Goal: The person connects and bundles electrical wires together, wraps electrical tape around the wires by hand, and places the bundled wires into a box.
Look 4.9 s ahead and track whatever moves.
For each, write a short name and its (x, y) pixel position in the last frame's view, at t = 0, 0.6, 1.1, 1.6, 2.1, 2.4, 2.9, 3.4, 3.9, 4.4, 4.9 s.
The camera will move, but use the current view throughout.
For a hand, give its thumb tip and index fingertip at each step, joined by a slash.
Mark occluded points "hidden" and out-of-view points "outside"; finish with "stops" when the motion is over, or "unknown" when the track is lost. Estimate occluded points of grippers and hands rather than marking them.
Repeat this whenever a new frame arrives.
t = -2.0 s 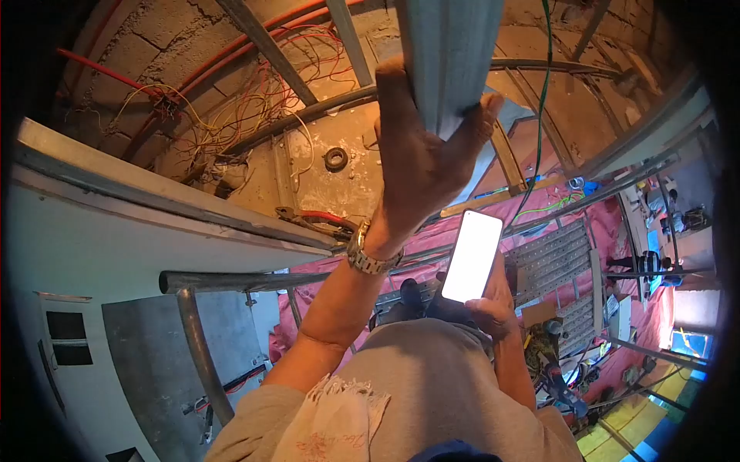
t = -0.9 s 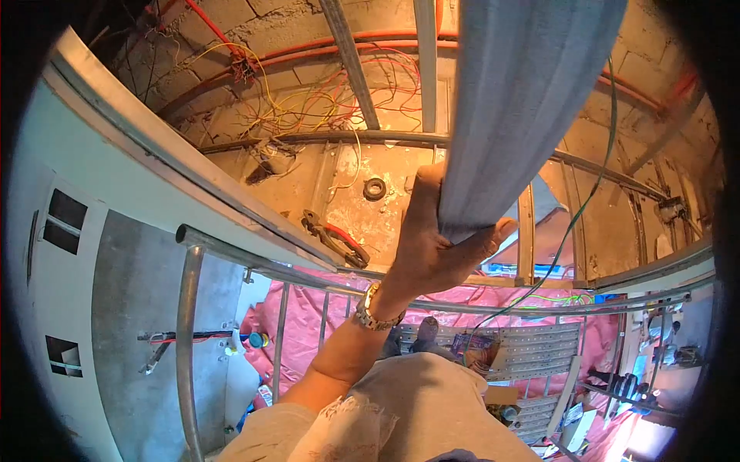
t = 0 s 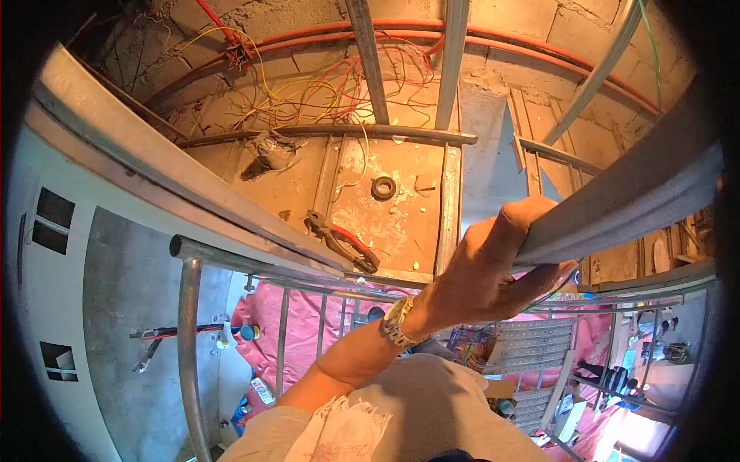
bundle of red, black, green and white wires: (370, 83) (370, 83) (370, 83) (370, 83) (370, 83) (370, 83) (345, 114) (362, 248) (427, 332) (450, 358) (481, 353)
left hand: (566, 269)/(561, 210) (562, 267)/(557, 210) (563, 277)/(559, 207) (554, 275)/(550, 204) (303, 266)/(270, 266) (285, 210)/(231, 222) (295, 212)/(243, 219) (292, 214)/(238, 219) (324, 267)/(295, 250) (383, 262)/(367, 245) (389, 246)/(369, 230)
right hand: (481, 375)/(482, 377) (479, 376)/(480, 377) (476, 377)/(477, 377) (473, 376)/(475, 374) (398, 291)/(391, 284) (337, 116)/(340, 90) (335, 137)/(338, 135) (369, 282)/(379, 274) (461, 377)/(460, 374) (490, 425)/(491, 414) (566, 396)/(553, 395)

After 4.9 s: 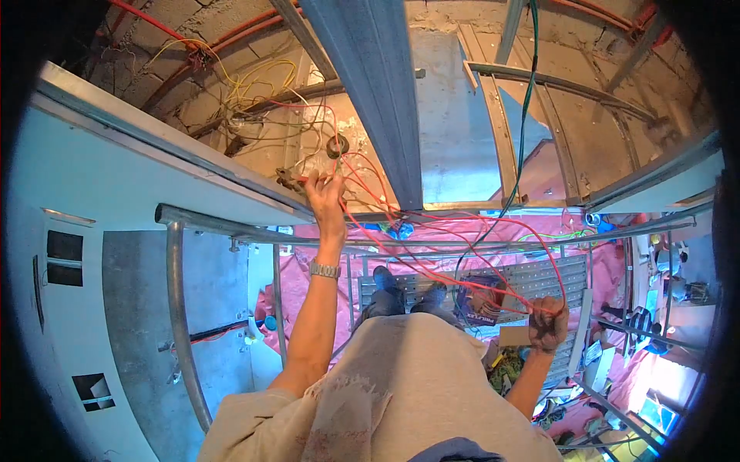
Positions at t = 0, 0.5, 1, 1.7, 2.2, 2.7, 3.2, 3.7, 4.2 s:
bundle of red, black, green and white wires: (445, 266) (436, 251) (424, 245) (433, 254) (450, 264) (450, 266) (441, 265) (455, 278) (437, 270)
left hand: (334, 172)/(320, 166) (337, 175)/(329, 165) (340, 170)/(327, 152) (352, 131)/(339, 136) (359, 132)/(354, 137) (334, 124)/(335, 129) (333, 129)/(340, 135) (347, 137)/(344, 146) (339, 135)/(339, 143)
right hand: (564, 315)/(551, 317) (568, 298)/(554, 296) (551, 284)/(536, 281) (573, 332)/(561, 330) (575, 358)/(563, 360) (580, 379)/(571, 375) (556, 351)/(545, 353) (585, 359)/(574, 355) (603, 401)/(598, 393)

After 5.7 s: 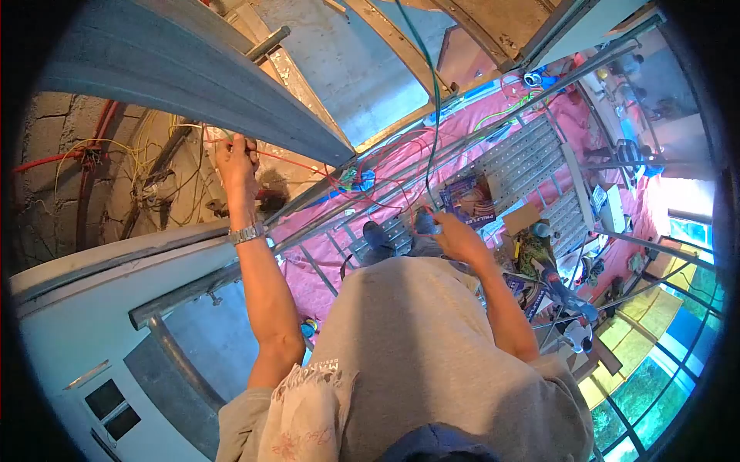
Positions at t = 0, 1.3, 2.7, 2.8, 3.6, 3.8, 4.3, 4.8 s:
bundle of red, black, green and white wires: (370, 191) (352, 186) (325, 216) (326, 219) (327, 239) (367, 244) (366, 183) (314, 233)
left hand: (239, 129)/(243, 135) (241, 136)/(249, 140) (307, 190)/(314, 195) (295, 188)/(305, 189) (266, 209)/(274, 204) (290, 212)/(253, 206) (367, 220)/(367, 219) (240, 233)/(267, 225)
right hand: (434, 233)/(437, 217) (464, 250)/(466, 249) (355, 221)/(350, 220) (358, 216)/(355, 218) (372, 245)/(375, 243) (393, 242)/(394, 239) (410, 204)/(404, 206) (372, 226)/(382, 237)

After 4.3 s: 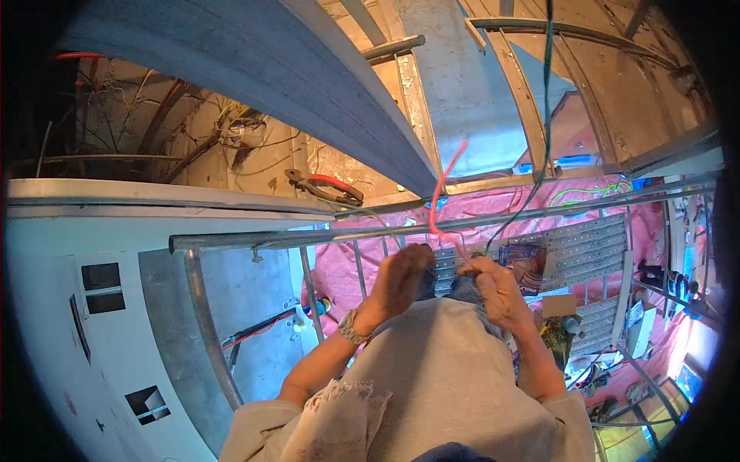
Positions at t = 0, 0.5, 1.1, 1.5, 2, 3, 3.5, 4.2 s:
bundle of red, black, green and white wires: (445, 237) (379, 259) (319, 260) (297, 255) (330, 258) (391, 266) (405, 264) (398, 252)
left hand: (430, 271)/(430, 267) (314, 232)/(343, 239) (317, 262)/(337, 268) (296, 260)/(312, 271) (313, 269)/(327, 286) (308, 213)/(319, 219) (326, 215)/(338, 220) (382, 246)/(392, 257)
right hand: (473, 276)/(467, 273) (430, 271)/(434, 284) (316, 256)/(310, 251) (294, 241)/(295, 238) (277, 158)/(284, 150) (468, 301)/(465, 296) (499, 315)/(497, 312) (408, 253)/(401, 227)

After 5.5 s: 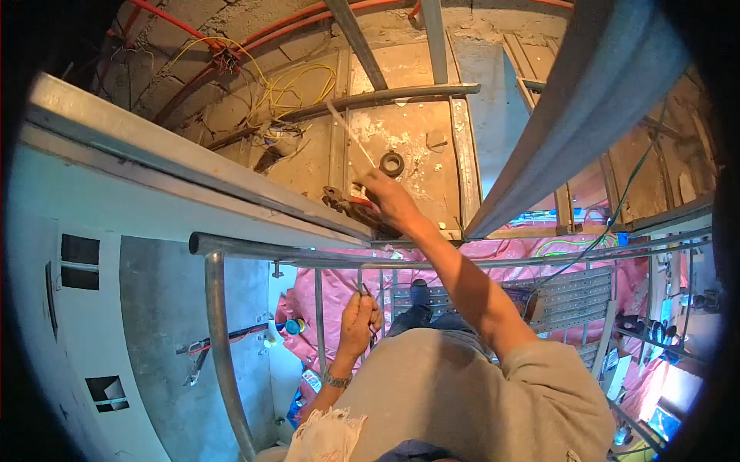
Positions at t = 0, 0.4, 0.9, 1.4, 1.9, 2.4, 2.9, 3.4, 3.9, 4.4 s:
bundle of red, black, green and white wires: (365, 295) (419, 295) (484, 306) (489, 294) (491, 286) (482, 280) (460, 281) (454, 307) (491, 362) (542, 338)
left hand: (365, 294)/(373, 305) (400, 284)/(406, 291) (473, 291)/(476, 293) (481, 294)/(482, 301) (481, 300)/(486, 295) (480, 296)/(484, 285) (458, 271)/(468, 285) (341, 261)/(373, 265) (339, 360)/(390, 370) (500, 304)/(514, 299)
right hand: (365, 195)/(359, 181) (458, 314)/(453, 309) (496, 317)/(496, 309) (501, 302)/(504, 300) (497, 288)/(500, 283) (489, 283)/(484, 271) (460, 331)/(450, 309) (504, 338)/(499, 325) (537, 380)/(528, 368) (585, 360)/(587, 344)

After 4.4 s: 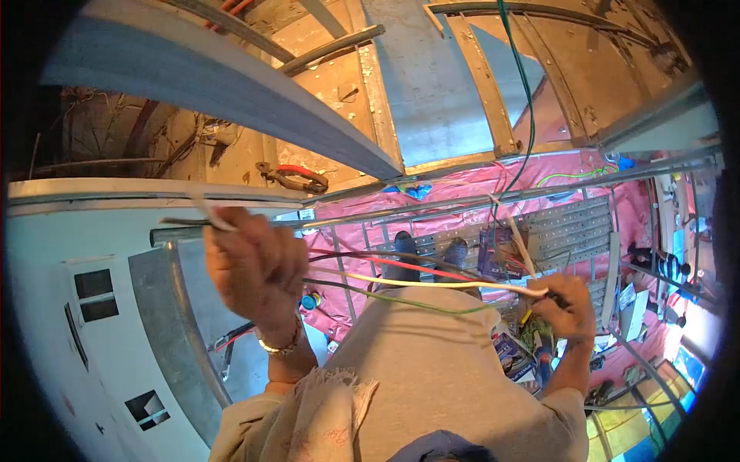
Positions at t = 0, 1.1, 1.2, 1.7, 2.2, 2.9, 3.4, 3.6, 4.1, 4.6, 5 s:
bundle of red, black, green and white wires: (387, 280) (458, 270) (463, 276) (448, 294) (478, 292) (493, 250) (491, 240) (491, 244) (497, 281) (523, 289) (531, 328)
left hand: (216, 234)/(248, 230) (467, 240)/(463, 232) (456, 261)/(456, 254) (434, 311)/(442, 287) (463, 294)/(460, 274) (511, 250)/(518, 249) (509, 244)/(513, 255) (506, 244)/(513, 256) (502, 312)/(511, 294) (505, 317)/(503, 302) (502, 354)/(491, 335)
right hand: (529, 310)/(529, 289) (477, 287)/(488, 283) (472, 290)/(486, 280) (459, 304)/(470, 289) (480, 298)/(486, 289) (505, 277)/(515, 260) (497, 270)/(523, 245) (510, 277)/(524, 250) (502, 301)/(506, 247) (523, 305)/(522, 277) (574, 337)/(578, 258)

